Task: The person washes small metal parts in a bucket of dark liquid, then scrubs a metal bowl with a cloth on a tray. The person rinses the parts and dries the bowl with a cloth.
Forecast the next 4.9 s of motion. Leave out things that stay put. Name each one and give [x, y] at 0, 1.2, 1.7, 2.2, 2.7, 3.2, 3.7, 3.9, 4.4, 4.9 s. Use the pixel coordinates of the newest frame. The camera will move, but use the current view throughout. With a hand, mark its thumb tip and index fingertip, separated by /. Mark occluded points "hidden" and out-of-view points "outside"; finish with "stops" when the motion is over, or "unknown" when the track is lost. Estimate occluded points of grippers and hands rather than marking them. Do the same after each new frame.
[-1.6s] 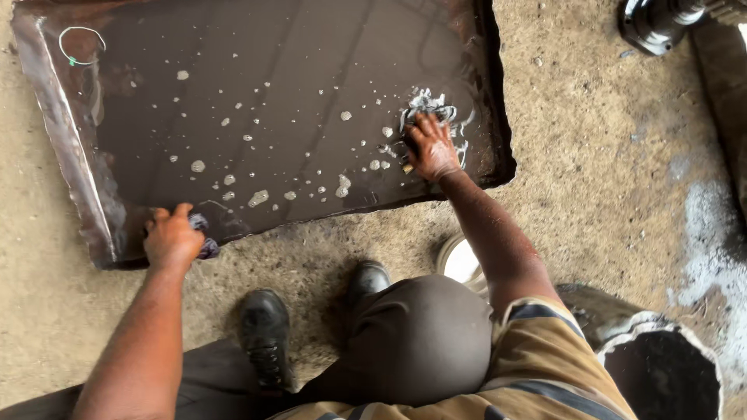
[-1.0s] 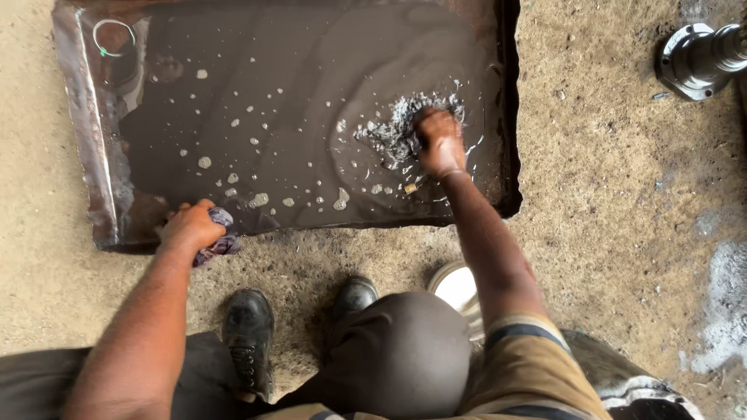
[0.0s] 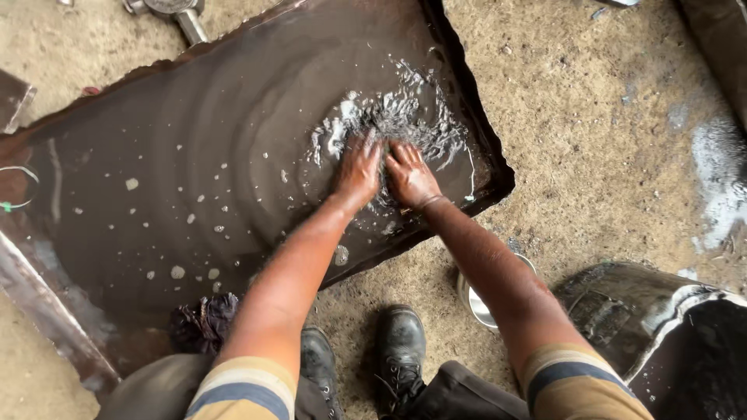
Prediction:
small brass bushings: hidden hidden [390, 194] [371, 168] [381, 148] [370, 158] [348, 166] [332, 161] [370, 171] [420, 174]
left hand: [365, 160]/[383, 132] [378, 183]/[387, 169] [377, 209]/[390, 206] [376, 155]/[382, 153] [382, 145]/[380, 143] [364, 163]/[361, 154] [348, 151]/[347, 137] [328, 145]/[331, 133] [356, 165]/[355, 166] [370, 182]/[373, 175]
right hand: [413, 162]/[392, 143] [421, 156]/[406, 137] [425, 178]/[410, 156] [427, 147]/[426, 142] [407, 186]/[411, 185] [404, 168]/[398, 151] [370, 192]/[363, 183] [370, 205]/[365, 187] [389, 164]/[385, 159] [445, 158]/[427, 139]

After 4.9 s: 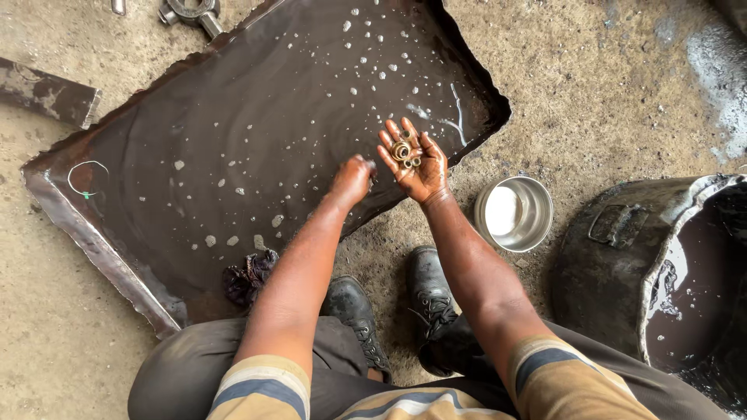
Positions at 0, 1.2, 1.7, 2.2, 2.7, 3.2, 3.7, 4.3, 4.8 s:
small brass bushings: [405, 153] hidden [411, 142] [413, 142] [391, 145] [377, 132] [354, 117] [345, 88] [332, 50]
left hand: [369, 173]/[370, 167] [413, 110]/[398, 88] [372, 163]/[365, 144] [384, 117]/[382, 114] [312, 114]/[318, 118] [275, 117]/[284, 118] [327, 88]/[343, 83] [327, 75]/[318, 45] [316, 79]/[322, 45]
right hand: [425, 132]/[405, 119] [417, 112]/[394, 94] [434, 121]/[422, 114] [434, 119]/[420, 116] [408, 120]/[389, 122] [393, 108]/[372, 110] [362, 86]/[349, 91] [346, 66]/[324, 50] [353, 58]/[328, 34]

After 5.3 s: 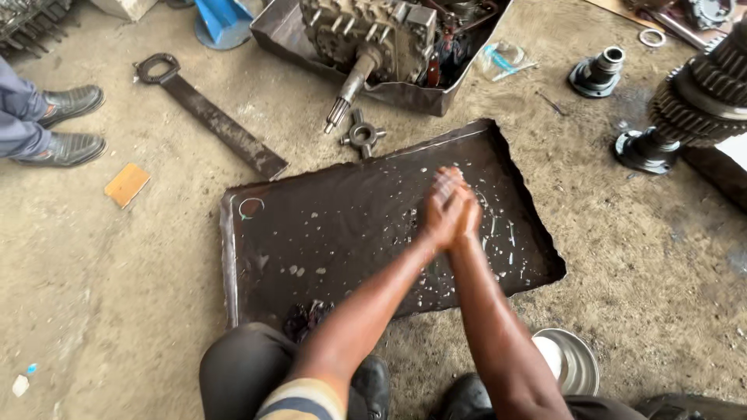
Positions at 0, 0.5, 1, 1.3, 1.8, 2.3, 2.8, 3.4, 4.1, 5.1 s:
small brass bushings: hidden hidden hidden hidden hidden hidden [434, 217] [431, 232] [443, 215] [418, 244]
left hand: [449, 189]/[450, 173] [456, 201]/[458, 187] [440, 204]/[439, 182] [447, 201]/[447, 186] [444, 208]/[436, 192] [441, 200]/[435, 187] [410, 189]/[424, 189] [426, 205]/[429, 195] [452, 209]/[449, 193] [417, 228]/[424, 214]
right hand: [448, 180]/[437, 164] [458, 194]/[442, 179] [441, 197]/[432, 179] [447, 196]/[434, 184] [443, 203]/[431, 187] [445, 201]/[427, 192] [462, 206]/[447, 189] [448, 213]/[441, 200] [450, 220]/[434, 209] [434, 222]/[417, 223]

